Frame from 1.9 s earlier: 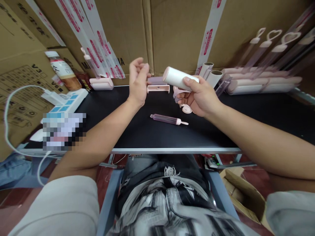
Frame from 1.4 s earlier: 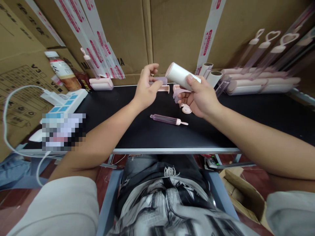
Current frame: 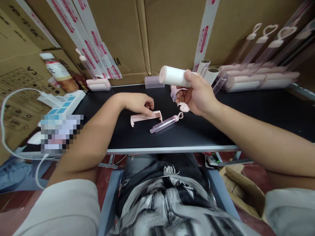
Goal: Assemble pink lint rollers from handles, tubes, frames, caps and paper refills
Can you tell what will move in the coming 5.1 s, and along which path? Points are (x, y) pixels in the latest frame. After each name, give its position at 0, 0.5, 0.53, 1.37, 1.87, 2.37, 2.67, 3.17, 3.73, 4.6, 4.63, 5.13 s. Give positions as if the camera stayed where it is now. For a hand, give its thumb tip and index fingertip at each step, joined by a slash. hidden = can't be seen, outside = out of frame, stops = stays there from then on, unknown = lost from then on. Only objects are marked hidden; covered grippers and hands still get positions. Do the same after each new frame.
white paper roll with pink end caps: (178, 77) (173, 87) (173, 87) (176, 87) (172, 89) (178, 88) (175, 88) (177, 86) (176, 86) (177, 85) (177, 85) (172, 85)
pink roller frame: (146, 117) (149, 88) (150, 87) (166, 82) (161, 78) (165, 79) (161, 83) (163, 84) (165, 86) (165, 84) (165, 84) (161, 84)
left hand: (152, 116)/(151, 111) (153, 80)/(154, 83) (152, 77)/(155, 83) (164, 76)/(166, 76) (175, 74)/(163, 78) (180, 90)/(167, 82) (175, 93)/(167, 82) (174, 90)/(167, 83) (174, 92)/(168, 84) (174, 93)/(170, 79) (174, 93)/(170, 79) (170, 91)/(166, 76)
right hand: (187, 65)/(183, 76) (179, 71)/(177, 78) (178, 72)/(176, 78) (162, 100)/(175, 73) (162, 104)/(164, 69) unknown

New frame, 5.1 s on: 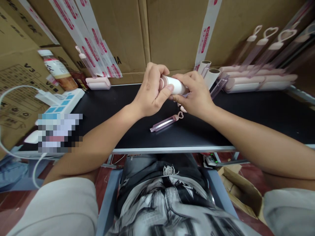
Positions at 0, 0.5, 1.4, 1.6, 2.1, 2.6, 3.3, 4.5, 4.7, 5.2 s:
white paper roll with pink end caps: (174, 85) (184, 75) (195, 75) (194, 76) (193, 80) (191, 83) (184, 88) (194, 84) (208, 73) (197, 69)
pink roller frame: (162, 83) (172, 73) (186, 71) (184, 72) (183, 75) (181, 78) (175, 83) (184, 78) (196, 67) (182, 68)
translucent purple handle with heart loop: (166, 123) (166, 123) (147, 69) (148, 69) (147, 70) (147, 72) (147, 72) (153, 77) (162, 62) (154, 74)
translucent purple roller cover: (161, 83) (161, 83) (161, 83) (161, 83) (161, 83) (161, 83) (161, 83) (161, 83) (161, 83) (155, 80)
left hand: (172, 91)/(168, 76) (183, 106)/(175, 94) (159, 62)/(148, 66) (161, 63)/(152, 66) (158, 53)/(147, 75) (154, 51)/(147, 79) (154, 52)/(148, 83) (160, 59)/(160, 87) (130, 44)/(144, 65) unknown
right hand: (166, 101)/(168, 79) (174, 87)/(176, 74) (185, 79)/(178, 76) (184, 82)/(174, 79) (179, 87)/(176, 80) (173, 93)/(176, 82) (168, 97)/(171, 89) (173, 91)/(175, 85) (182, 80)/(187, 73) (174, 86)/(187, 63)

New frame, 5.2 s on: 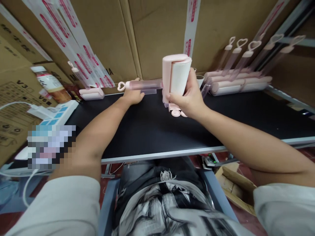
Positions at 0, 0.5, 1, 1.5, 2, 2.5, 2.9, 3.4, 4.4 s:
white paper roll with pink end caps: (180, 79) (156, 95) (155, 97) (156, 95) (152, 89) (142, 83) (142, 87) (131, 106) (110, 94)
pink roller frame: (167, 79) (165, 104) (161, 104) (161, 104) (156, 98) (147, 89) (148, 90) (137, 100) (110, 89)
translucent purple handle with heart loop: (142, 85) (177, 116) (172, 119) (173, 118) (167, 115) (156, 108) (163, 110) (159, 106) (101, 73)
translucent purple roller cover: (144, 90) (142, 88) (147, 85) (154, 93) (149, 87) (139, 81) (140, 85) (128, 107) (110, 96)
right hand: (161, 95)/(171, 74) (165, 94)/(166, 81) (158, 97)/(164, 84) (158, 97)/(163, 84) (154, 103)/(157, 88) (149, 110)/(149, 101) (154, 106)/(158, 106) (161, 89)/(150, 113) (154, 119)/(142, 115)

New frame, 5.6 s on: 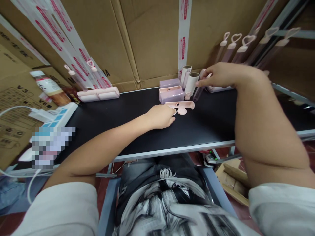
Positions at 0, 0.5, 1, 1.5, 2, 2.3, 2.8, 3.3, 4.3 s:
translucent purple handle tube: (200, 88) (200, 82) (159, 95) (158, 99) (159, 101) (159, 103) (157, 104) (160, 108) (161, 106)
pink heart-loop cap: hidden (187, 98) (187, 98) (188, 97) (182, 79) (166, 100) (163, 100) (167, 106) (165, 104)
round pink end cap: (174, 111) (171, 117) stops
left hand: (172, 119)/(171, 119) (169, 121)/(173, 114) (163, 100)/(163, 92) (165, 102)/(162, 100) (164, 103)/(163, 97) (166, 105)/(161, 105) (166, 106)/(158, 109) (167, 113)/(160, 111) (167, 113)/(163, 103)
right hand: (195, 86)/(204, 86) (202, 72)/(208, 76) (180, 89)/(181, 91) (192, 97)/(189, 97) (185, 82)/(185, 81) (169, 99)/(172, 100) (158, 107)/(166, 105) (158, 112)/(170, 119) (158, 105)/(169, 113)

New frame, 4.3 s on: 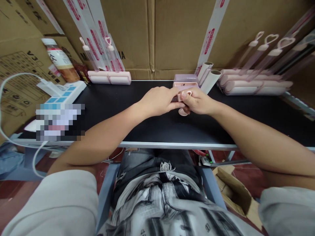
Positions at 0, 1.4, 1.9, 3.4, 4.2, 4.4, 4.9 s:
translucent purple handle tube: (174, 99) (173, 100) (173, 96) (171, 91) (162, 102) stops
pink heart-loop cap: (186, 95) (185, 96) (181, 93) (188, 89) hidden hidden hidden
left hand: (182, 106)/(177, 96) (183, 108)/(174, 98) (179, 100)/(177, 98) (178, 93)/(173, 92) (169, 108)/(163, 106) (166, 109)/(162, 104) (166, 109)/(162, 104)
right hand: (181, 94)/(185, 106) (179, 96)/(185, 108) (178, 81)/(184, 105) (184, 77)/(194, 90) (192, 92)/(194, 94) (194, 98)/(191, 101) (194, 101)/(193, 103)

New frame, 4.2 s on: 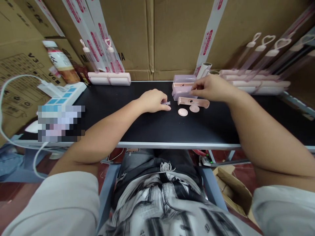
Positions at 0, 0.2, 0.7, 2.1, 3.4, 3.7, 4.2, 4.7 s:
white paper refill roll: (213, 73) (213, 73) (213, 73) (158, 80) (160, 79) (159, 75) (170, 78) (171, 79)
round pink end cap: (183, 112) (183, 112) (183, 112) (182, 112) (178, 114) (177, 92) (188, 79) (188, 79)
left hand: (168, 109)/(162, 106) (165, 109)/(162, 105) (166, 110)/(162, 104) (158, 62)/(148, 63) (157, 52)/(151, 66) (151, 50)/(151, 70) (161, 56)/(161, 72) (162, 57)/(163, 72)
right hand: (191, 93)/(193, 95) (193, 98)/(191, 101) (193, 101)/(192, 103) (179, 109)/(184, 106) (178, 117)/(177, 117) (177, 96)/(185, 99) (182, 84)/(189, 87) (180, 85)/(185, 86)

